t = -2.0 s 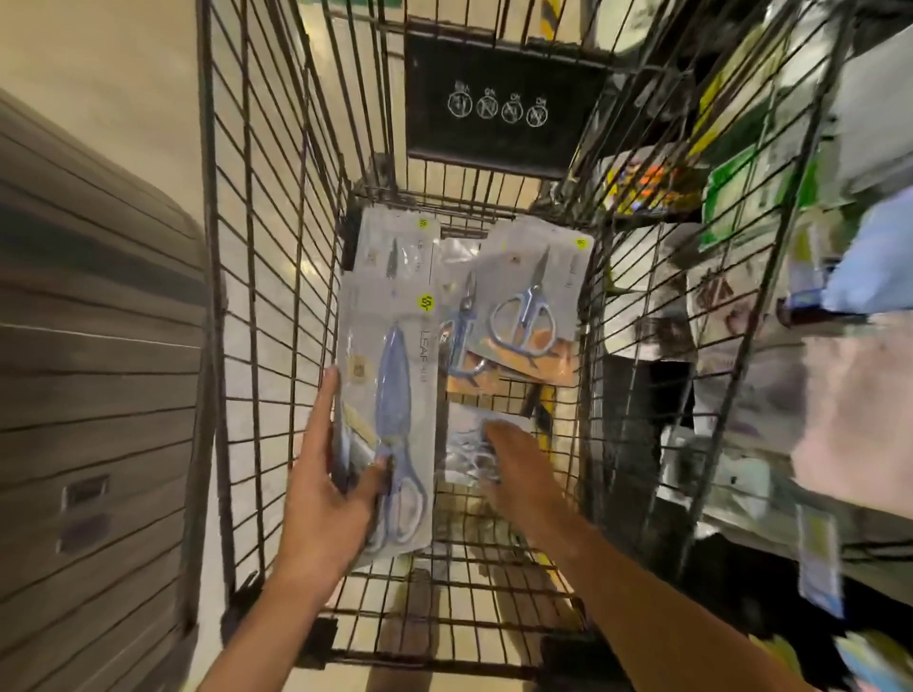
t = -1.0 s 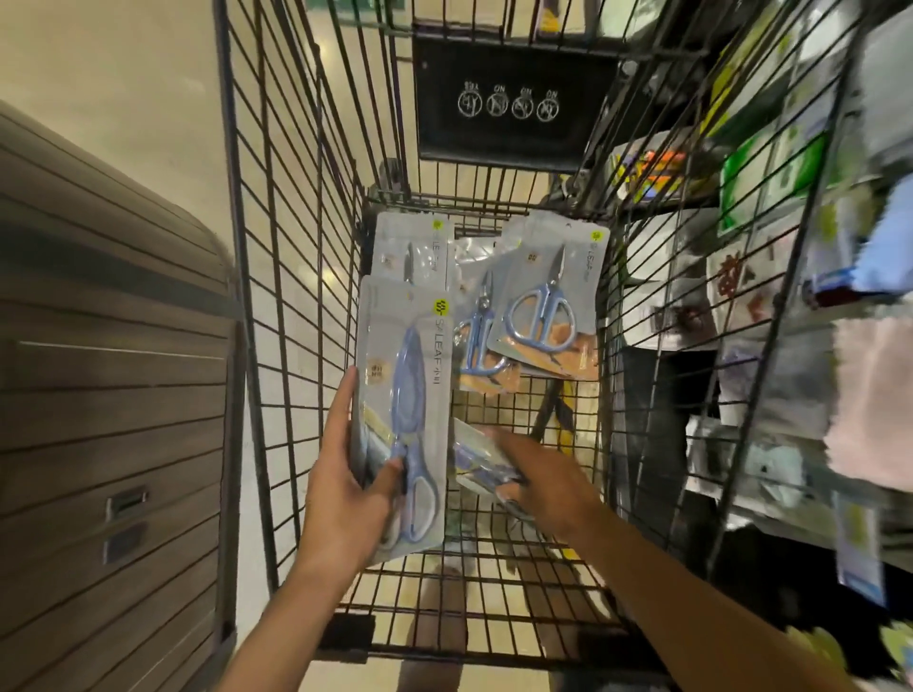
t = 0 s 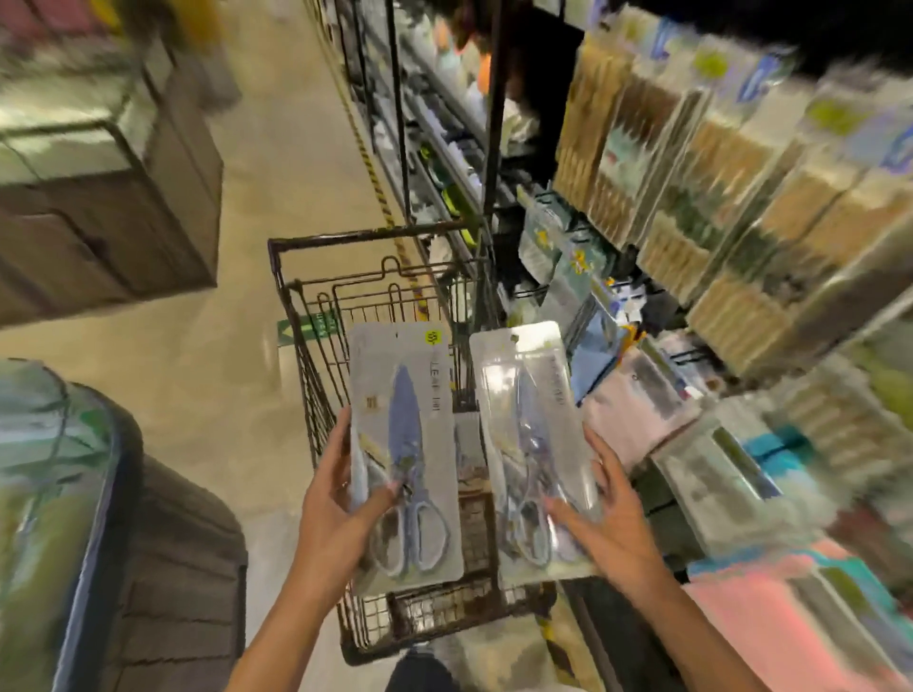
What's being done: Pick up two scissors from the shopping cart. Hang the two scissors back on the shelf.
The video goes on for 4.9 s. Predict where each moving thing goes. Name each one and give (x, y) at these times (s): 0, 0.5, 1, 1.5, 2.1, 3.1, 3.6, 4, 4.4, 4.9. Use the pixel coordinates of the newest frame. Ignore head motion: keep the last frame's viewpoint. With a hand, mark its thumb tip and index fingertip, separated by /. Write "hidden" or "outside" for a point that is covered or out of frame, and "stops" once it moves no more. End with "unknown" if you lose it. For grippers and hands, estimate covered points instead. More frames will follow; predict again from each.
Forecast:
packaged blue kitchen scissors with blade cover: (405, 454) (578, 642) outside hidden hidden hidden hidden hidden hidden hidden
packaged blue kitchen scissors with blade cover: (532, 452) (749, 684) outside hidden hidden hidden hidden hidden hidden hidden
left hand: (401, 480)/(351, 404) (545, 659)/(497, 536) outside outside unknown
right hand: (541, 501)/(573, 427) outside/(822, 671) outside unknown

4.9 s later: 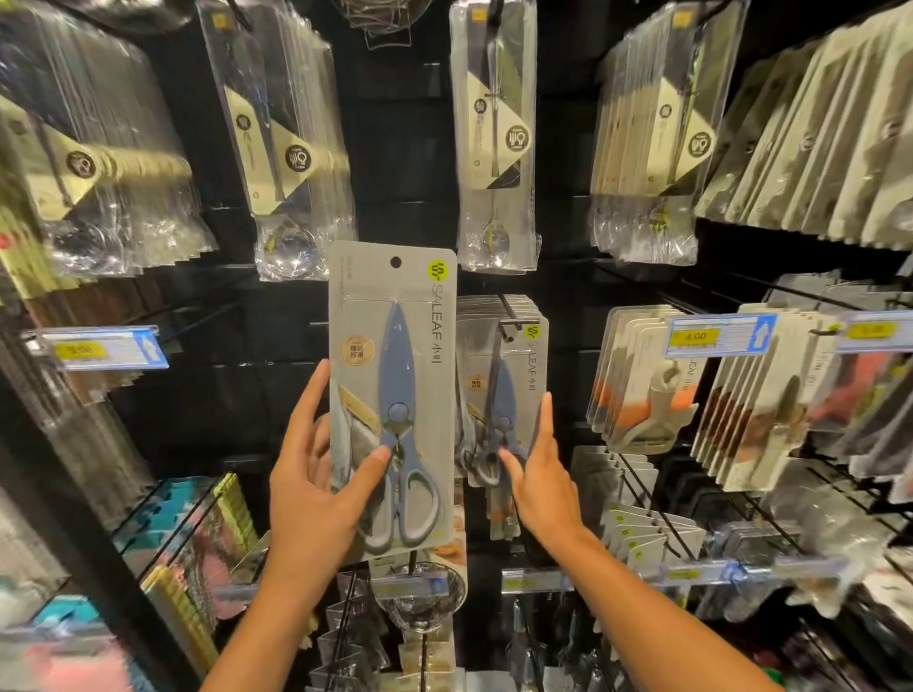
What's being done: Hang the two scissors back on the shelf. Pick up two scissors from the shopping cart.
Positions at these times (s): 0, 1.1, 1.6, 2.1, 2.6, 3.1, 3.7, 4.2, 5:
packaged blue kitchen scissors with blade cover: (395, 404) (426, 444) (504, 474) (516, 464) (509, 441) (505, 414) (505, 406) hidden hidden
left hand: (390, 453)/(328, 363) (420, 489)/(358, 398) (488, 536)/(441, 429) (501, 523)/(456, 419) (502, 485)/(457, 398) (499, 468)/(457, 392) (332, 607)/(328, 534) outside outside
right hand: (500, 448)/(551, 394) (479, 478)/(491, 406) (548, 514)/(561, 448) (557, 499)/(569, 432) (531, 475)/(558, 406) (517, 468)/(553, 393) (420, 565)/(397, 514) outside outside

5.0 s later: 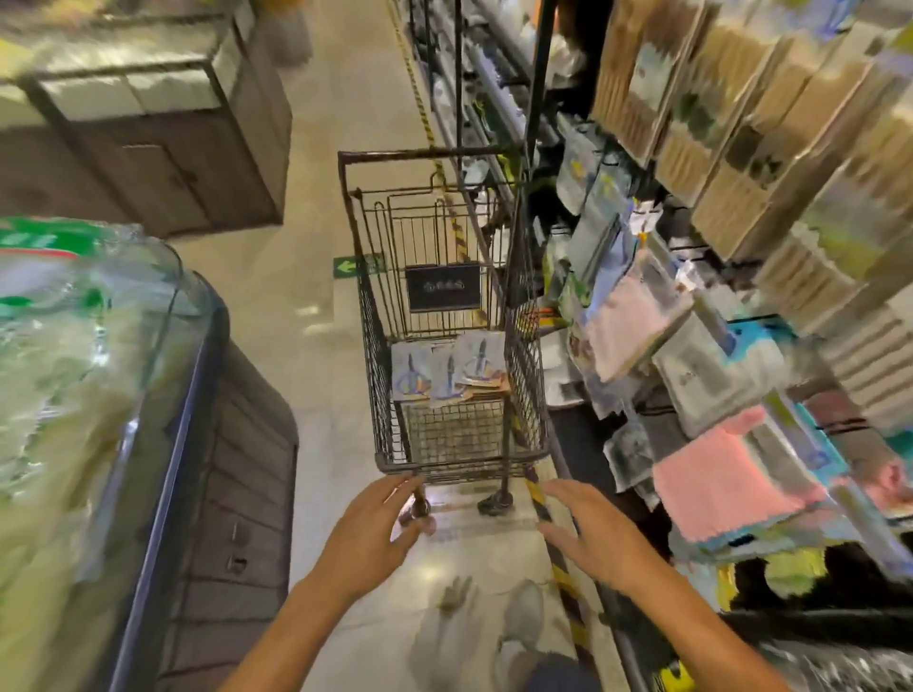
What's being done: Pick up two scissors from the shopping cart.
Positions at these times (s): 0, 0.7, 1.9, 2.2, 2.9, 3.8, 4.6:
packaged scissors with blue loop handles: (482, 360) (482, 360) (482, 359) (479, 354) (460, 336) (416, 348) (412, 326)
packaged scissors with blue loop handles: (448, 371) (448, 371) (448, 371) (448, 371) hidden (451, 368) (460, 354)
left hand: (425, 517)/(423, 480) (442, 386)/(436, 364) (435, 387)/(435, 376) (433, 385)/(433, 374) (442, 347)/(434, 334) (411, 364)/(398, 337) (404, 345)/(393, 312)
right hand: (543, 524)/(540, 484) (513, 383)/(508, 367) (468, 367)/(494, 361) (468, 368)/(499, 345) (472, 348)/(484, 329) (448, 371)/(473, 356) (464, 355)/(473, 346)

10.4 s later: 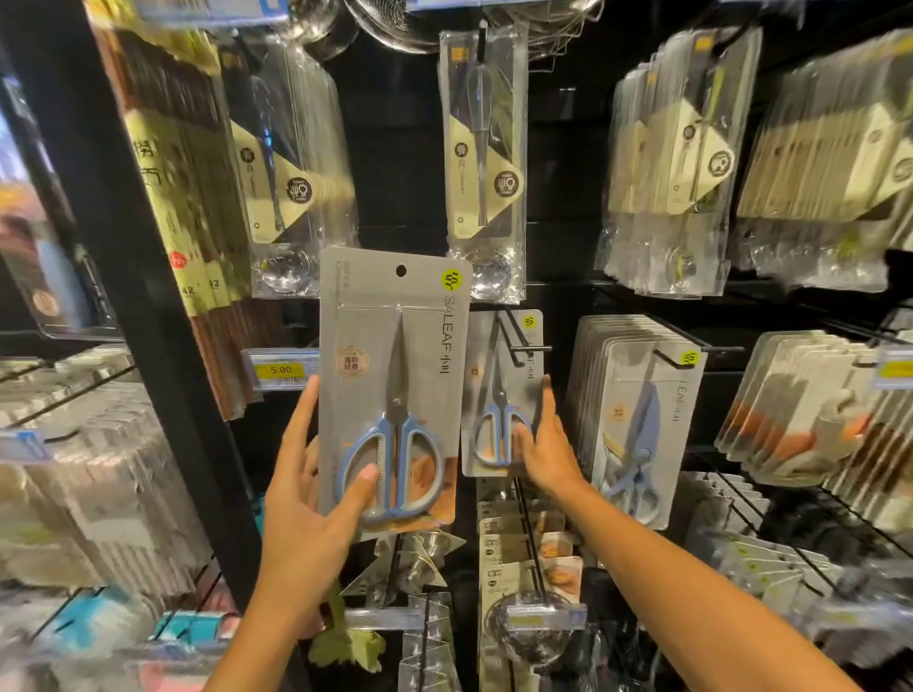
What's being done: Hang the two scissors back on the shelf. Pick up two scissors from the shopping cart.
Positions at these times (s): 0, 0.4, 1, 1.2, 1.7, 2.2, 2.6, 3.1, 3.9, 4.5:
packaged scissors with blue loop handles: (394, 395) (409, 412) (450, 479) (488, 488) (522, 482) (508, 427) (503, 392) (502, 383) hidden hidden
packaged scissors with blue loop handles: (502, 392) (524, 346) (524, 346) (524, 346) (524, 346) (524, 346) hidden hidden hidden hidden
left hand: (379, 469)/(314, 380) (393, 488)/(333, 399) (436, 562)/(367, 460) (470, 562)/(405, 456) (505, 534)/(452, 433) (504, 466)/(457, 391) (497, 433)/(462, 370) (444, 493)/(443, 441) outside unknown
right hand: (515, 419)/(547, 372) (501, 478)/(515, 416) (524, 533)/(528, 455) (550, 542)/(560, 475) (579, 522)/(584, 454) (526, 477)/(561, 411) (520, 432)/(549, 381) (516, 500)/(509, 455) outside outside

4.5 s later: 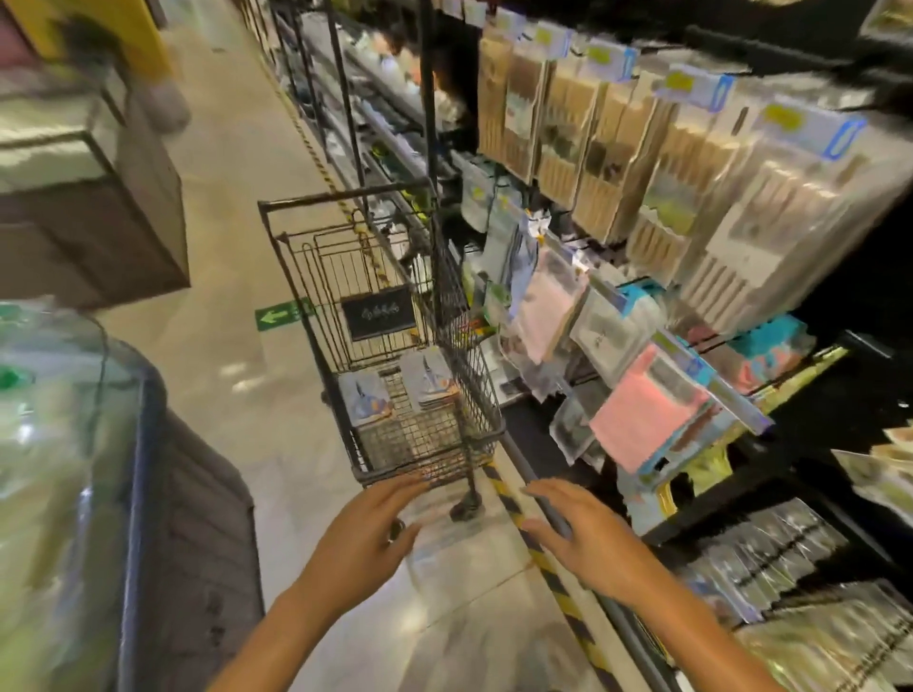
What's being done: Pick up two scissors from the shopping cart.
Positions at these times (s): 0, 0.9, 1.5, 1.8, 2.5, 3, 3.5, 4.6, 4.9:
packaged scissors with blue loop handles: (428, 375) (428, 375) (428, 375) (428, 375) (428, 375) (426, 374) (409, 378) (379, 381) (371, 346)
packaged scissors with blue loop handles: hidden hidden hidden hidden hidden hidden (418, 340) (418, 371) (412, 346)
left hand: (423, 526)/(428, 484) (416, 388)/(410, 370) (381, 372)/(382, 362) (393, 386)/(394, 371) (394, 404)/(394, 392) (400, 391)/(397, 379) (401, 385)/(390, 377) (373, 385)/(358, 368) (360, 353)/(347, 334)
right hand: (528, 522)/(523, 486) (474, 366)/(469, 356) (435, 358)/(439, 354) (434, 374)/(436, 370) (426, 382)/(445, 364) (431, 379)/(437, 364) (418, 377)/(421, 361) (418, 380)/(427, 369) (422, 359)/(424, 341)

